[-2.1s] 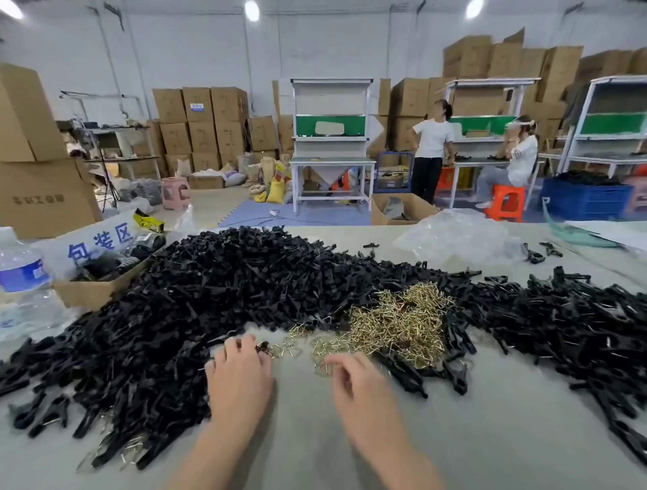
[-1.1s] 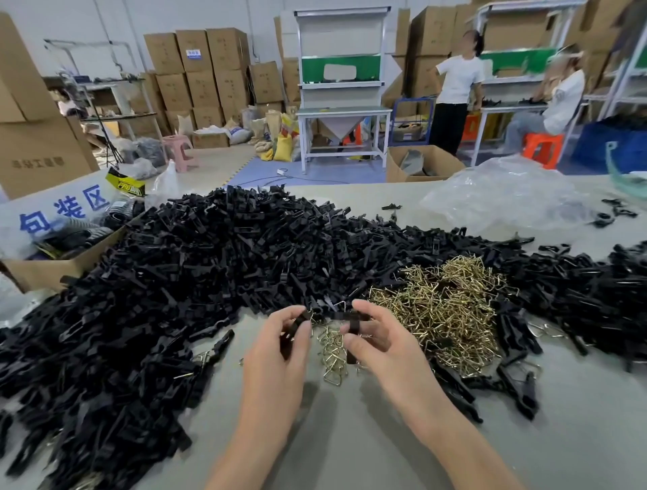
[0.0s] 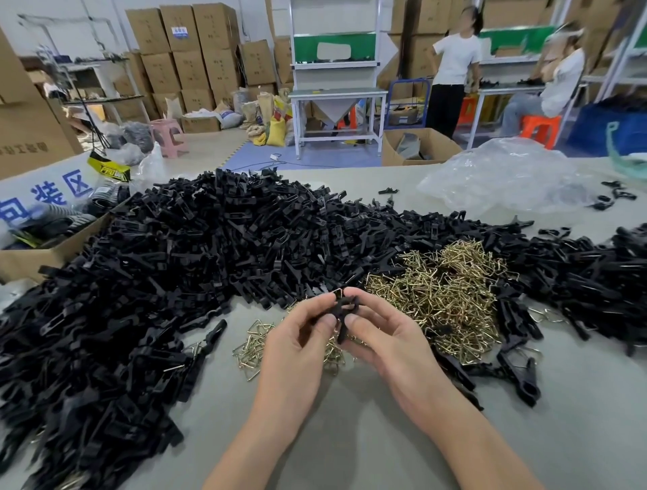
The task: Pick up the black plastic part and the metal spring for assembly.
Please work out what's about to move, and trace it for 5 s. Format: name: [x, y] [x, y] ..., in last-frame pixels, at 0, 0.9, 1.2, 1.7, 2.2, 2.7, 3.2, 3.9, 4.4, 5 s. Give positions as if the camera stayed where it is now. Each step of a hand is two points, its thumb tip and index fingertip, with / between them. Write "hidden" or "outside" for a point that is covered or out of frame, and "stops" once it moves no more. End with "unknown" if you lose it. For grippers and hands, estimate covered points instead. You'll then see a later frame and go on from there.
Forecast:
black plastic clip half: [346, 319] [348, 324] [370, 306] [372, 305] [358, 311] [354, 316] [352, 316] [343, 327] [340, 338] [341, 322]
black plastic clip half: [330, 310] [342, 312] [366, 296] [368, 296] [350, 302] [344, 307] [344, 307] [338, 314] [332, 330] [338, 314]
brass wire spring: hidden hidden hidden hidden [317, 315] [336, 322] hidden hidden hidden [326, 321]
left hand: [330, 318]/[340, 299] [324, 316]/[341, 303] [340, 352]/[330, 330] [332, 336]/[331, 340] [313, 313]/[326, 304] [339, 329]/[331, 296] [334, 321]/[342, 304] [332, 317]/[353, 305] [331, 341]/[338, 319] [330, 308]/[356, 303]
right hand: [345, 320]/[342, 291] [346, 320]/[345, 300] [370, 304]/[372, 286] [372, 301]/[374, 286] [362, 309]/[358, 291] [360, 306]/[352, 289] [360, 307]/[347, 293] [355, 324]/[347, 307] [349, 341]/[340, 325] [352, 328]/[348, 312]

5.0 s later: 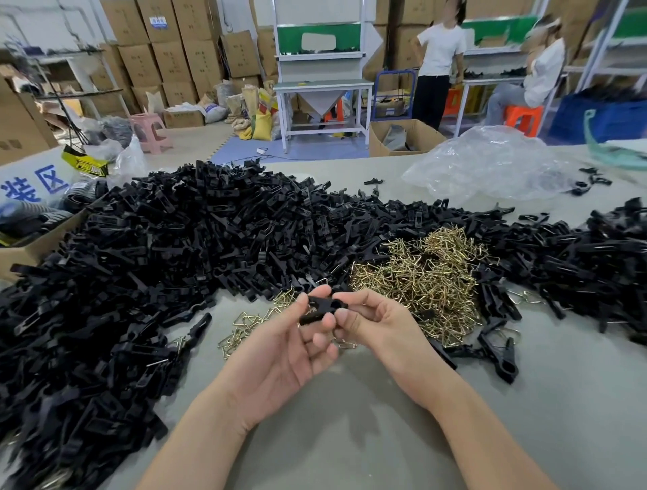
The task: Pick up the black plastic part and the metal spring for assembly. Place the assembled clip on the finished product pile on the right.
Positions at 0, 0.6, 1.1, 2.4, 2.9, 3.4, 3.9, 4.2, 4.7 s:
black plastic clip half: hidden hidden hidden [350, 298] [344, 296] [326, 300] [319, 308] [323, 303] [324, 302]
black plastic clip half: hidden hidden hidden hidden hidden [317, 284] [301, 291] [306, 289] [316, 291]
left hand: [313, 296]/[339, 290] [283, 306]/[297, 301] [288, 317]/[284, 298] [288, 309]/[292, 284] [260, 292]/[259, 291] [307, 296]/[312, 287] [302, 308]/[314, 278] [312, 306]/[296, 265] [306, 303]/[319, 282]
right hand: [336, 315]/[332, 300] [515, 237]/[575, 235] [322, 306]/[312, 276] [359, 286]/[349, 274] [351, 291]/[341, 271] [328, 299]/[327, 270] [322, 306]/[315, 275] [326, 302]/[320, 275] [324, 300]/[322, 270]

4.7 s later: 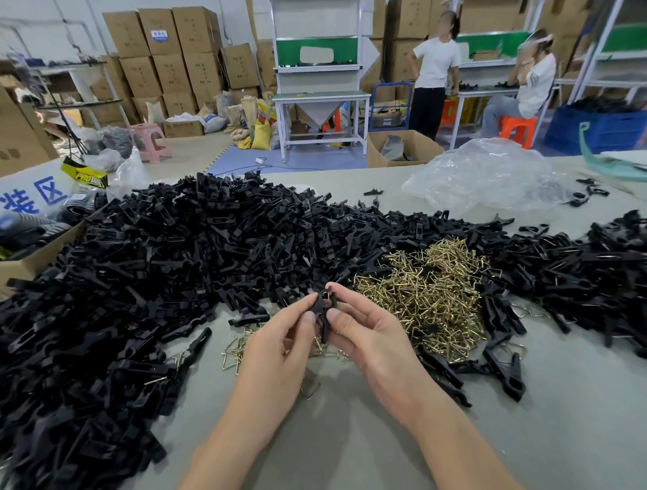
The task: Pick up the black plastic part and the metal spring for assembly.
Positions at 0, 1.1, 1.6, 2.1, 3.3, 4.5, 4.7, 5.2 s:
black plastic clip half: [327, 317] [350, 302] [353, 320] [348, 308] [349, 307] [339, 314] [336, 317] [331, 325]
black plastic clip half: [318, 306] [345, 293] [347, 309] [341, 299] [340, 298] [326, 303] [324, 308] [320, 314]
left hand: [309, 318]/[322, 296] [322, 358]/[306, 326] [314, 335]/[312, 338] [316, 328]/[321, 333] [312, 321]/[305, 290] [310, 314]/[307, 300] [310, 318]/[307, 303] [311, 322]/[313, 305]
right hand: [327, 315]/[325, 284] [354, 301]/[359, 288] [361, 316]/[361, 302] [356, 304]/[354, 288] [357, 300]/[354, 283] [347, 314]/[349, 296] [343, 316]/[349, 299] [330, 320]/[346, 305]

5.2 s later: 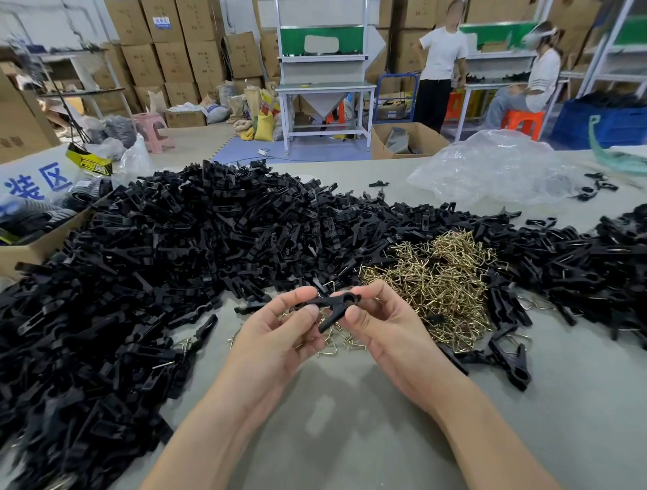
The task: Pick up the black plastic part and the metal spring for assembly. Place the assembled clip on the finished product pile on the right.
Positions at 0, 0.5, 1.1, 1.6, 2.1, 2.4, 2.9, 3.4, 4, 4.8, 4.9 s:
black plastic clip half: [339, 313] [341, 312] [338, 317] [332, 310] [453, 248] hidden hidden hidden hidden hidden hidden
black plastic clip half: [328, 302] [335, 299] [329, 310] [324, 304] [453, 239] hidden hidden hidden hidden hidden hidden
black plastic clip half: hidden hidden hidden hidden hidden hidden hidden [278, 307] [264, 309] [288, 305] [291, 304]
left hand: [318, 311]/[321, 293] [322, 306]/[342, 289] [323, 308]/[340, 299] [318, 299]/[337, 290] [295, 288]/[325, 293] [313, 318]/[295, 300] [298, 321]/[286, 294] [275, 319]/[278, 304] [252, 311]/[260, 303] [281, 280]/[304, 282] [287, 289]/[303, 276]
right hand: [339, 308]/[354, 294] [345, 309]/[350, 292] [349, 314]/[345, 308] [342, 305]/[338, 296] [462, 265]/[460, 245] [551, 240]/[628, 239] [338, 315]/[320, 287] [346, 309]/[324, 297] [347, 310]/[323, 298] [358, 292]/[340, 285] [355, 295]/[339, 284]

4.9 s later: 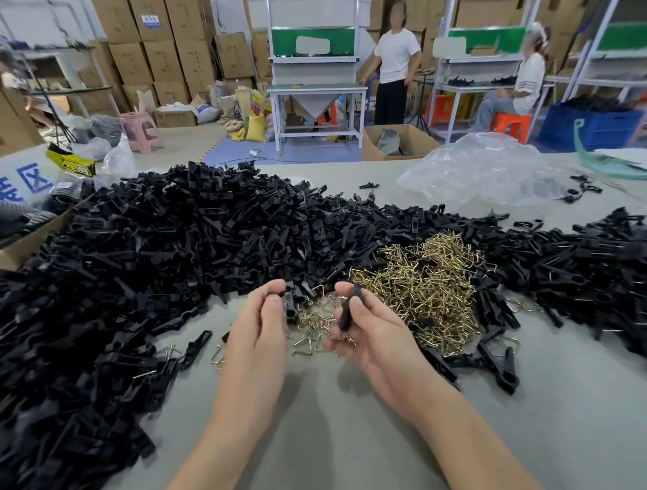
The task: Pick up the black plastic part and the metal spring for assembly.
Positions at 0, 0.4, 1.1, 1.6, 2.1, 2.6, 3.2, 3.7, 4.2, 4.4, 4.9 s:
black plastic clip half: [349, 308] [342, 305] [334, 312] [329, 314] [326, 319] [327, 320] [343, 306] [339, 308] stops
black plastic clip half: [279, 309] [293, 306] [305, 303] [307, 313] [313, 307] [314, 309] [339, 295] [335, 298] stops
left hand: [273, 294]/[290, 281] [296, 303]/[308, 289] [303, 299]/[312, 296] [300, 299]/[326, 290] [307, 304]/[316, 298] [307, 305]/[315, 302] [273, 309]/[258, 300] [285, 332]/[277, 330] [278, 325]/[281, 324] [289, 327]/[284, 312] [288, 318]/[289, 325]
right hand: [344, 299]/[327, 288] [339, 300]/[331, 280] [333, 303]/[327, 280] [329, 311]/[323, 285] [326, 314]/[320, 288] [326, 315]/[318, 290] [345, 302]/[347, 287] [342, 301]/[345, 287] stops

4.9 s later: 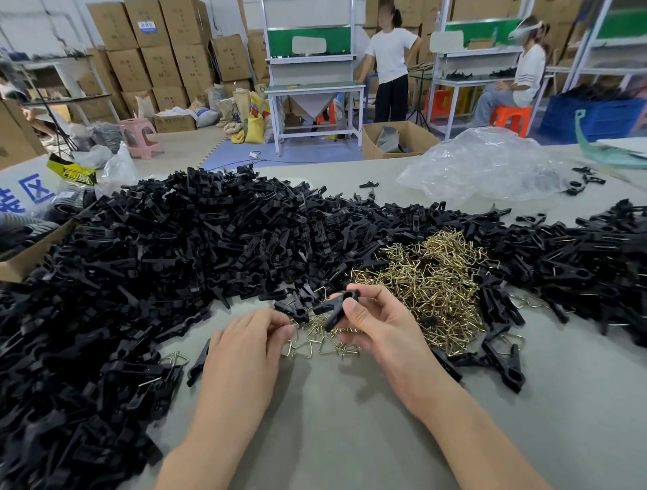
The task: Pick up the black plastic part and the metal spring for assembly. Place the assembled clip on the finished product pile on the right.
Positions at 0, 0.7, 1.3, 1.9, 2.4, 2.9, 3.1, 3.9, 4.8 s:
black plastic clip half: [341, 311] [339, 308] [329, 315] [334, 315] [332, 314] [329, 326] [327, 323] hidden hidden
black plastic clip half: [335, 302] [332, 297] [323, 302] [325, 304] [323, 308] [318, 318] [317, 314] hidden hidden
brass wire spring: [294, 325] [316, 323] [315, 318] [323, 317] hidden hidden hidden hidden hidden
left hand: [291, 322]/[292, 329] [310, 318]/[317, 323] [310, 315]/[321, 318] [323, 311]/[341, 301] [310, 311]/[332, 289] [320, 320]/[325, 309] [314, 307]/[325, 300] [236, 315]/[236, 306] [265, 303]/[268, 314]
right hand: [343, 304]/[343, 291] [346, 304]/[343, 285] [337, 311]/[335, 293] [342, 309]/[337, 295] [343, 317]/[325, 306] [341, 321]/[329, 312] [341, 317]/[330, 307] [481, 228]/[459, 231] [333, 310]/[321, 296]

